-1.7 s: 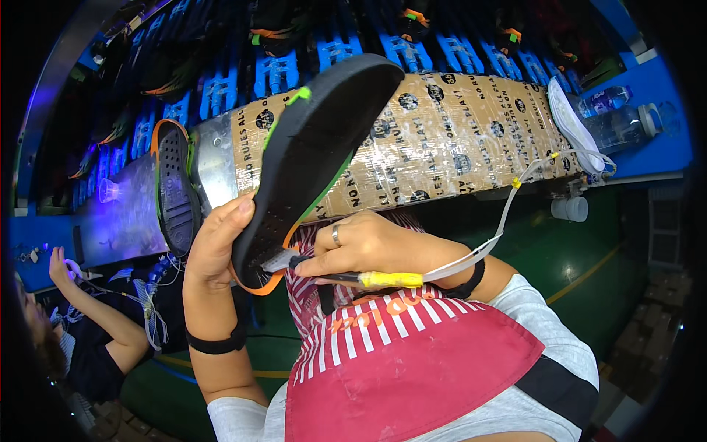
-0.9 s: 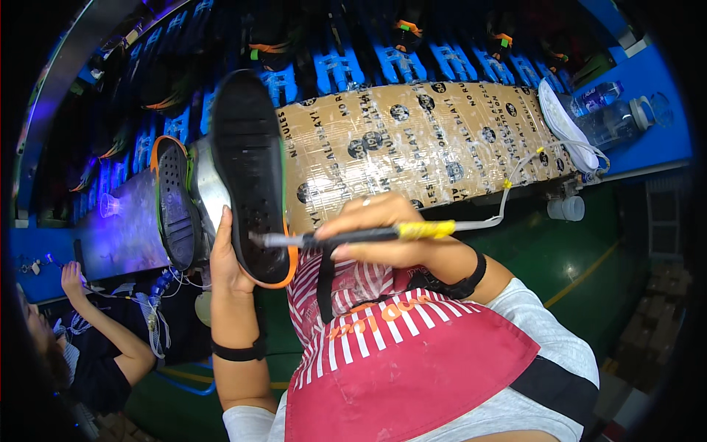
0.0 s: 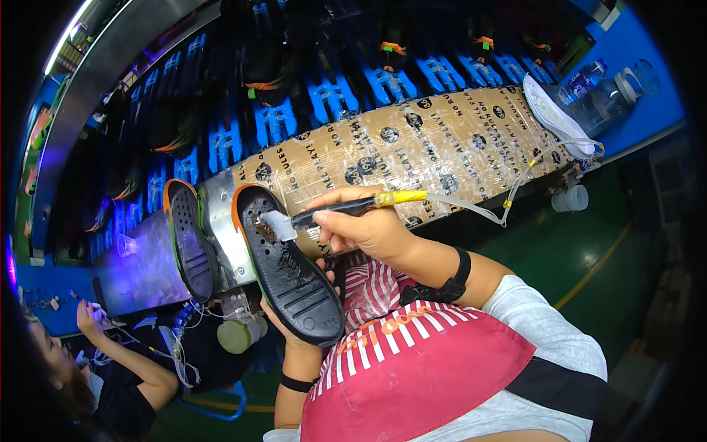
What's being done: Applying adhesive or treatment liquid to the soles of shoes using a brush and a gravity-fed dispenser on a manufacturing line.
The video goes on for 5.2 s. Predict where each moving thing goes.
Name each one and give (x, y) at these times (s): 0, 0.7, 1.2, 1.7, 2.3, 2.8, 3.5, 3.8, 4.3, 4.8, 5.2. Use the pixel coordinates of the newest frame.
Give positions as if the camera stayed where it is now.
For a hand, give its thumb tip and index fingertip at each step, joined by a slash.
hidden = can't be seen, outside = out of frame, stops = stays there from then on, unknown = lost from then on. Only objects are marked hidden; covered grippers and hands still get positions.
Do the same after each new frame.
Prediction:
black glue brush with yellow tape and feed tube: (337, 210) (288, 208) (285, 219) (275, 240) (281, 263) (279, 224) (279, 253) (280, 284) (295, 287) (300, 317) (316, 329)
black shoe sole with orange and green trim: (283, 265) (285, 249) (278, 250) (274, 250) (274, 250) (275, 249) (260, 245) (251, 233) (219, 232) (195, 241) (179, 258)
left hand: (261, 288)/(300, 257) (285, 275)/(317, 252) (293, 277)/(317, 257) (298, 272)/(319, 255) unknown
right hand: (319, 217)/(308, 210) (271, 211)/(270, 194) (266, 224)/(264, 202) (259, 243)/(257, 225) (264, 268)/(256, 250) (260, 230)/(262, 210) (266, 265)/(261, 248) (267, 284)/(265, 268) (274, 306)/(260, 286) (292, 324)/(265, 315) (304, 340)/(276, 331)

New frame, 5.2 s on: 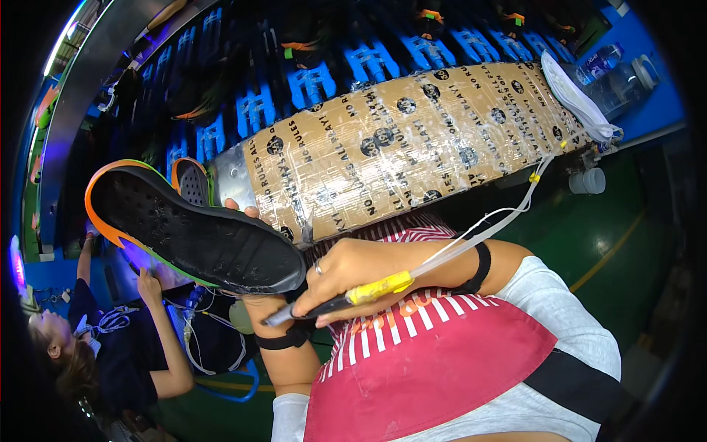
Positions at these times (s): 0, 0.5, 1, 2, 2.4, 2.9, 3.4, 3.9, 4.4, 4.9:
black glue brush with yellow tape and feed tube: (331, 304) (336, 293) (349, 299) (356, 305) (355, 301) (357, 290) (350, 278) (353, 217) (335, 222) (385, 136)
black shoe sole with orange and green trim: (190, 235) (182, 219) (213, 203) (303, 224) (300, 237) (289, 241) (280, 242) (301, 232) (295, 228) (255, 216)
left hand: (209, 255)/(227, 205) (180, 285)/(213, 202) (179, 263)/(237, 198) (259, 214)/(284, 210) (261, 210)/(286, 215) (254, 220)/(275, 223) (241, 228)/(266, 233) (257, 230)/(292, 219) (254, 240)/(287, 220) (252, 255)/(282, 225)
right hand: (319, 316)/(290, 307) (328, 301)/(306, 298) (343, 308)/(319, 310) (352, 301)/(329, 310) (357, 298)/(328, 304) (359, 288)/(335, 291) (356, 281)/(332, 280) (335, 236)/(325, 223) (321, 221)/(310, 206) (374, 136)/(366, 121)

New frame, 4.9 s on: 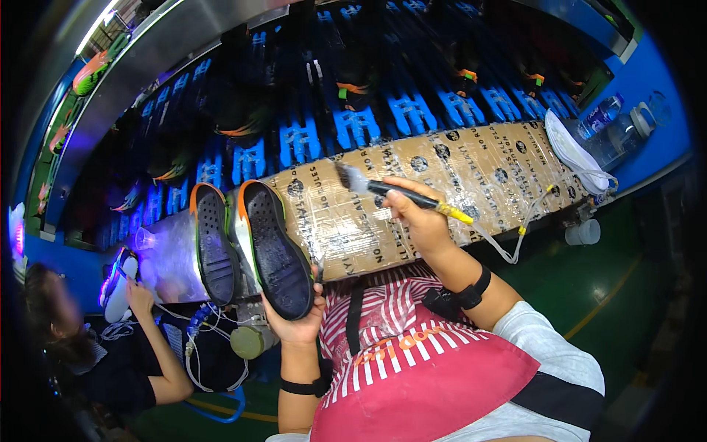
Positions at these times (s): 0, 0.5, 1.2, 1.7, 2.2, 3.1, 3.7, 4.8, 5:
black shoe sole with orange and green trim: (274, 252) (256, 244) (251, 243) stops
left hand: (262, 287)/(295, 263) (256, 288)/(277, 267) (253, 298)/(263, 280) (323, 317)/(329, 319) (325, 310)/(333, 312) (321, 310)/(328, 315) (328, 314)/(335, 314) (92, 68)/(71, 75) (81, 75)/(68, 81)

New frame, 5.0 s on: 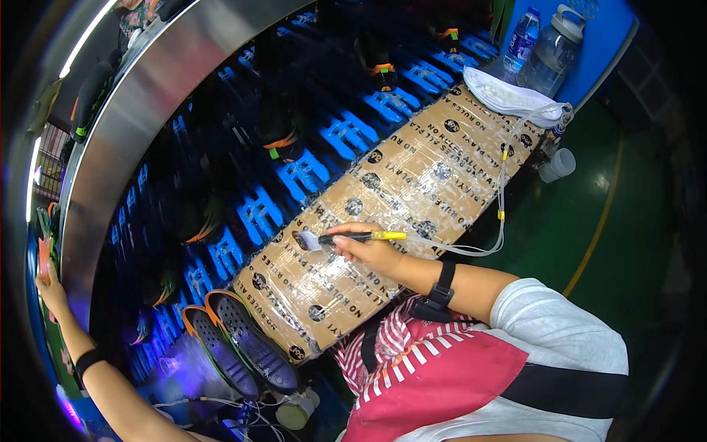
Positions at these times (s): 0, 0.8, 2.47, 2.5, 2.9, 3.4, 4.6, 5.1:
black glue brush with yellow tape and feed tube: (348, 238) (360, 228) (338, 378) (336, 374) (344, 382) (332, 370) (351, 396) (350, 383)
black shoe sole with orange and green trim: (46, 245) (309, 353) (298, 340) (296, 341) (285, 345) (274, 351) (252, 360) (230, 376)
left hand: (47, 264)/(40, 270) (326, 427)/(301, 420) (309, 367)/(325, 332) (307, 366)/(324, 331) (304, 368)/(318, 336) (287, 373)/(303, 343) (274, 387)/(290, 340) (252, 392)/(259, 351)
right hand: (336, 240)/(328, 234) (348, 227)/(337, 222) (324, 383)/(312, 375) (322, 379)/(311, 370) (331, 385)/(315, 379) (329, 380)/(315, 370) (341, 406)/(326, 400) (341, 401)/(319, 392)

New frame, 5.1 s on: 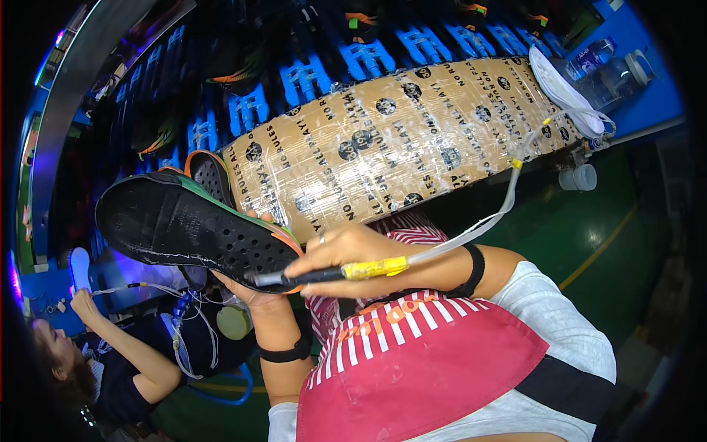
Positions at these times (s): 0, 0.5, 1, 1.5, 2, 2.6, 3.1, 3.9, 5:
black glue brush with yellow tape and feed tube: (326, 274) (337, 297) (337, 302) (349, 301) (343, 296) (353, 285) (365, 203) (322, 198) (294, 181)
black shoe sole with orange and green trim: (193, 230) (180, 239) (171, 231) (258, 191) (311, 205) (307, 204) (196, 227) (284, 230) (281, 224)
left hand: (210, 262)/(234, 215) (200, 284)/(224, 222) (199, 291)/(239, 222) (231, 248)/(257, 223) (266, 231)/(287, 220) (264, 223)/(287, 222) (196, 248)/(205, 207) (258, 258)/(300, 217) (250, 269)/(285, 222)
right hand: (309, 294)/(288, 274) (323, 316)/(301, 301) (325, 317)/(304, 305) (337, 309)/(313, 305) (339, 294)/(316, 295) (343, 301)/(322, 297) (354, 228)/(338, 203) (295, 204)/(293, 184) (274, 188)/(275, 168)

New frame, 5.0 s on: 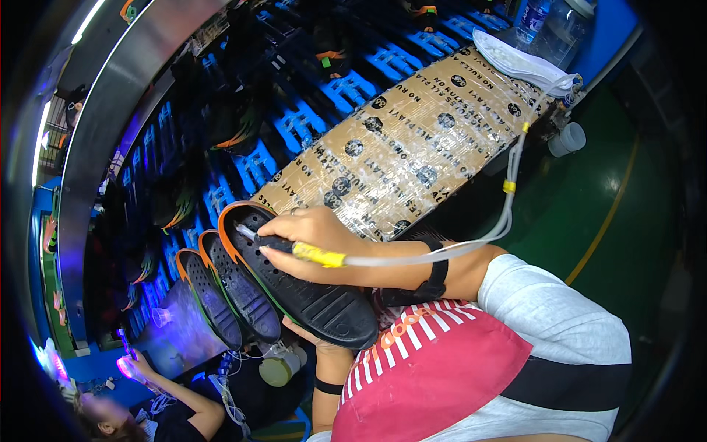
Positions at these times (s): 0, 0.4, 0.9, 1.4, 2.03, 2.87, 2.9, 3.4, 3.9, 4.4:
black glue brush with yellow tape and feed tube: (283, 245) (276, 260) (278, 275) (293, 317) (308, 323) (335, 325) (332, 322) (352, 336) (350, 333) (365, 335)
black shoe sole with orange and green trim: (293, 278) (290, 280) (285, 280) (256, 275) (225, 281) (202, 306) (201, 305) (211, 284) (266, 261) (292, 277)
left hand: (275, 323)/(296, 276) (276, 316)/(295, 268) (274, 315)/(292, 268) (256, 317)/(272, 268) (235, 324)/(243, 268) (216, 361)/(224, 278) (216, 362)/(223, 280) (212, 350)/(233, 277) (227, 311)/(256, 274) (254, 283)/(278, 275)
right hand: (267, 255)/(265, 238) (263, 271)/(262, 256) (271, 285)/(268, 270) (283, 322)/(273, 308) (298, 339)/(277, 325) (331, 349)/(310, 339) (332, 349)/(311, 339) (347, 344)/(327, 346) (349, 340)/(328, 345) (361, 331)/(341, 339)

